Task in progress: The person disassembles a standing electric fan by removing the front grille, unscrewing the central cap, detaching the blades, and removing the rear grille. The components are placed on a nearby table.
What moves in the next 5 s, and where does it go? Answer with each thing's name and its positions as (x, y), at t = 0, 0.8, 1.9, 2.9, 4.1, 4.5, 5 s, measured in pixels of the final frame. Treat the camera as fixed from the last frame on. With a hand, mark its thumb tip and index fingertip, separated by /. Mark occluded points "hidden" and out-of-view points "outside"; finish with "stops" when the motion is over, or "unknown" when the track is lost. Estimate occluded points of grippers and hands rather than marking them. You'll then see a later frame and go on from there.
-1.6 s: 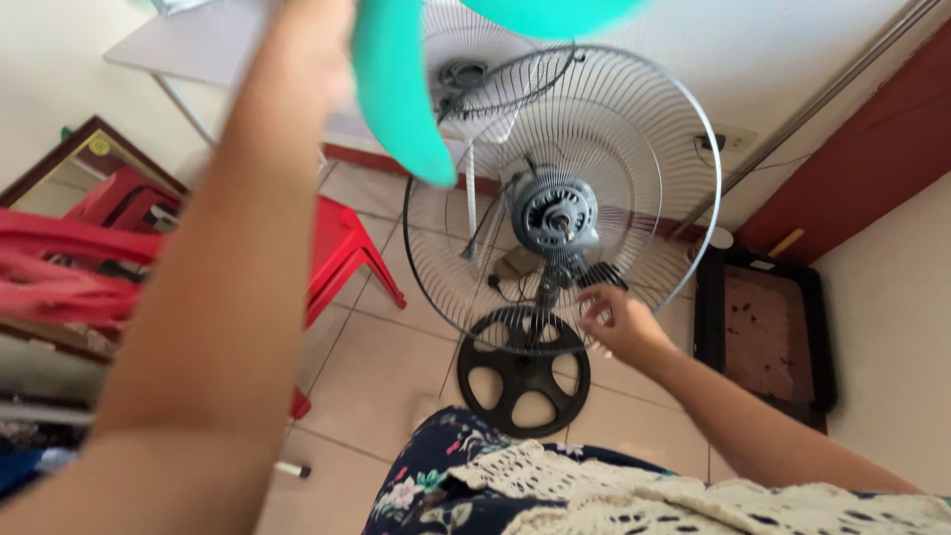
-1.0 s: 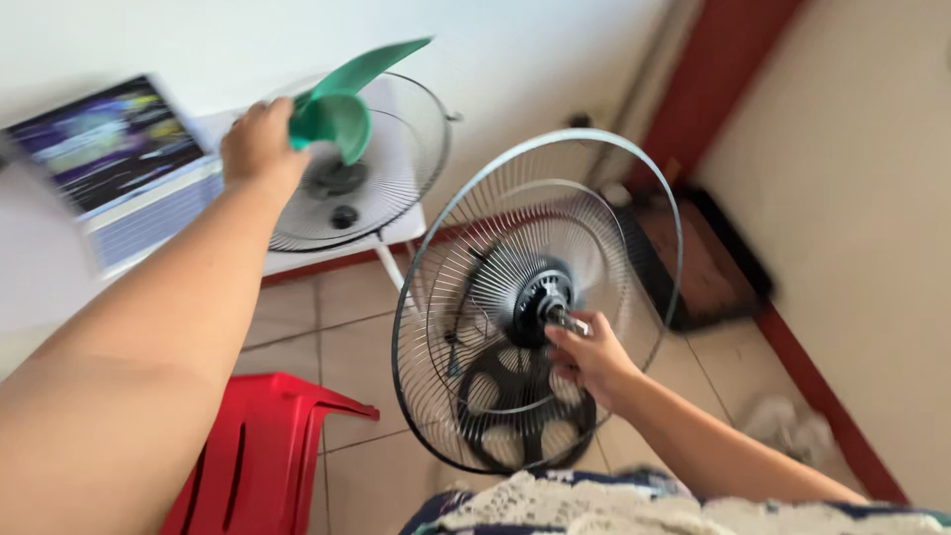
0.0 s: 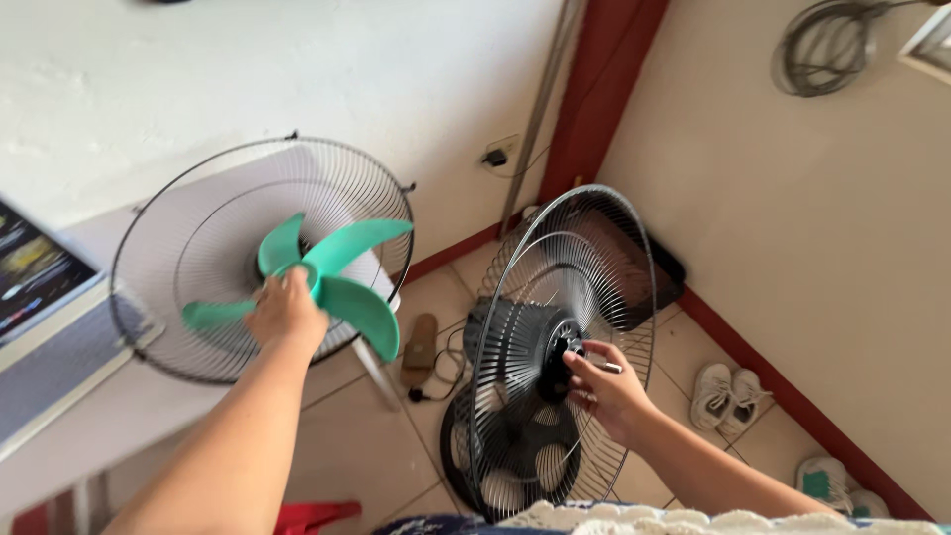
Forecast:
green fan blade: (302, 278) (290, 309) stops
rear wire fan grille: (562, 354) (548, 358) (545, 335) (556, 342) (544, 342) stops
black plastic lock nut: (569, 355) (554, 373) (559, 370) (565, 367) (558, 374) (553, 371) (566, 374)
fan stand with motor: (520, 361) (538, 401) (547, 388) stops
left hand: (316, 304)/(301, 276) (405, 497)/(360, 473) (414, 525)/(353, 464) (429, 533)/(370, 473) (416, 530)/(360, 489) (414, 529)/(357, 489) (421, 532)/(365, 490)
right hand: (570, 358)/(580, 345) (527, 394)/(539, 337) (548, 388)/(533, 353) (533, 381)/(560, 333) (560, 425)/(569, 370) (520, 380)/(563, 356) (580, 384)/(549, 353)

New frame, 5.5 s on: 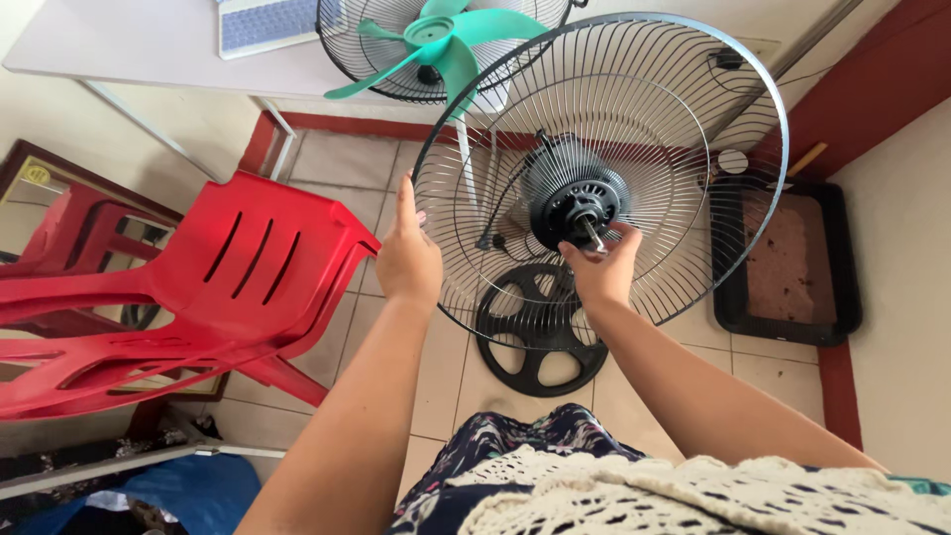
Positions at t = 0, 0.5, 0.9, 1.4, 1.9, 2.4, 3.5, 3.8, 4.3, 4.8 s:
rear wire fan grille: (594, 190) (596, 190) (596, 192) (588, 193) (586, 193) (574, 189) stops
left hand: (417, 235)/(403, 172) (418, 240)/(406, 172) (417, 240)/(404, 173) (413, 243)/(397, 173) (413, 244)/(396, 173) (489, 232)/(488, 194) (540, 236)/(538, 200) (541, 238)/(539, 199) (542, 234)/(540, 196) (550, 226)/(554, 200)
right hand: (564, 247)/(612, 226) (558, 221)/(613, 216) (588, 245)/(601, 199) (607, 254)/(604, 218) (609, 235)/(594, 206) (622, 223)/(612, 196) (634, 163)/(619, 170) (641, 158)/(621, 170) (635, 181)/(622, 186) (616, 194)/(606, 201)

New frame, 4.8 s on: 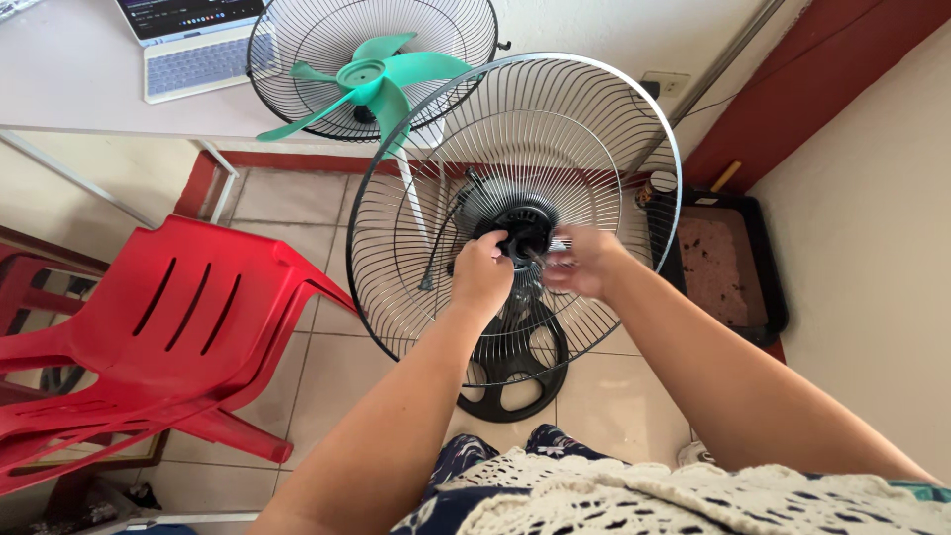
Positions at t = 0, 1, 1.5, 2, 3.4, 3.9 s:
left hand: (501, 258)/(504, 233) (489, 246)/(498, 230) (494, 246)/(493, 232) (500, 255)/(491, 236) (505, 249)/(499, 245) (516, 257)/(506, 255)
right hand: (561, 225)/(553, 231) (591, 215)/(572, 225) (570, 222)/(554, 238) (595, 198)/(576, 208) (574, 224)/(561, 232) (554, 235)/(542, 230)

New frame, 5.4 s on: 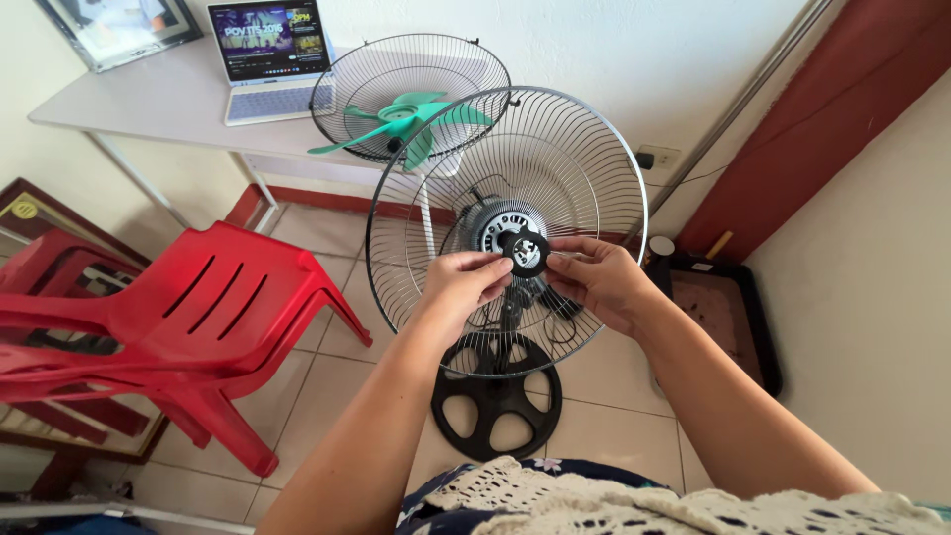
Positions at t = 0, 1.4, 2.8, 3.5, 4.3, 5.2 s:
rear wire fan grille: (508, 233) (508, 233) (508, 233) (509, 250) (507, 246) (536, 273)
black plastic lock nut: (526, 253) (479, 228) (409, 139) (393, 103) stops
left hand: (506, 263)/(506, 259) (460, 245)/(456, 229) (415, 133)/(416, 135) (420, 127)/(422, 149) (384, 311)/(374, 287) (399, 344)/(407, 313)
right hand: (556, 255)/(549, 247) (511, 224)/(499, 218) (531, 150)/(526, 147) (550, 205)/(541, 199) (522, 275)/(527, 255) (561, 260)/(569, 252)

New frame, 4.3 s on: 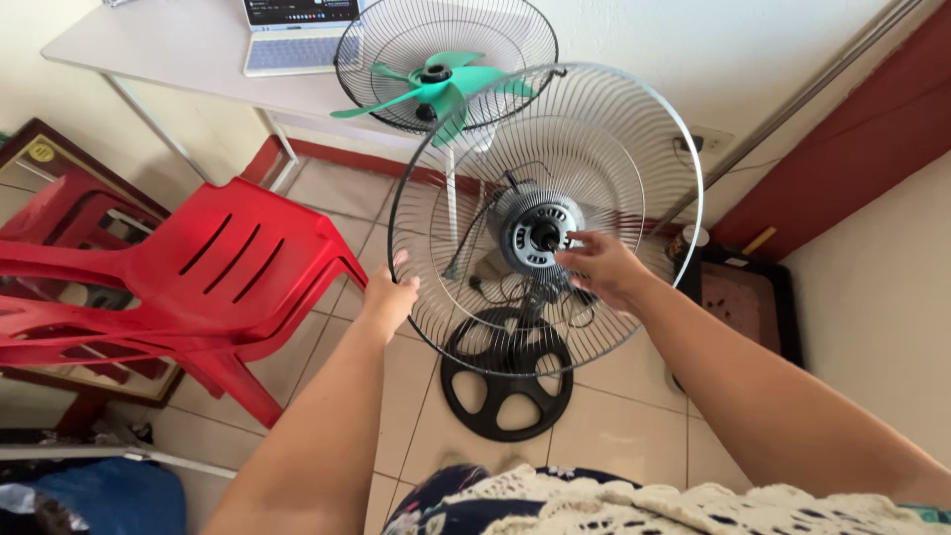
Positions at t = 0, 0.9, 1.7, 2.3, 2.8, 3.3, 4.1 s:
rear wire fan grille: (544, 226) (571, 257) (536, 128) (513, 115) (514, 108) (524, 118) (464, 17)
left hand: (414, 284)/(405, 258) (430, 321)/(438, 288) (354, 146)/(352, 125) (319, 139)/(323, 113) (320, 134)/(318, 105) (326, 140)/(330, 121) (311, 95)/(337, 111)
right hand: (561, 259)/(566, 238) (607, 248)/(615, 239) (763, 133)/(733, 144) (726, 105)/(694, 120) (730, 98)/(696, 113) (723, 113)/(706, 116) (594, 122)/(585, 126)

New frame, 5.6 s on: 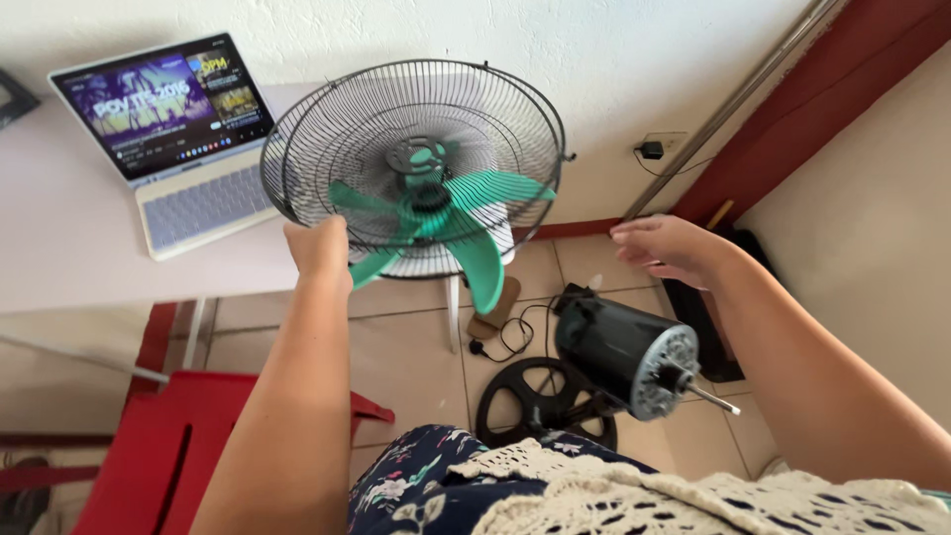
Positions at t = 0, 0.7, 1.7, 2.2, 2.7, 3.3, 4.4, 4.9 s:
rear wire fan grille: (416, 158) (771, 346) stops
fan stand with motor: (617, 364) (653, 384) (661, 384) (697, 375) (699, 380) (663, 390) (633, 346) (651, 363)
left hand: (340, 223)/(304, 221) (627, 410)/(589, 362) (656, 378)/(645, 342) (694, 392)/(692, 353) (675, 371)/(665, 340) (615, 358)/(599, 341) (584, 356)/(563, 347) (569, 366)/(553, 354)
right hand: (617, 238)/(615, 235) (692, 361)/(652, 306) (710, 357)/(684, 313) (742, 378)/(734, 329) (747, 357)/(731, 326) (685, 339)/(658, 316) (689, 315)/(676, 287) (709, 319)/(692, 312)

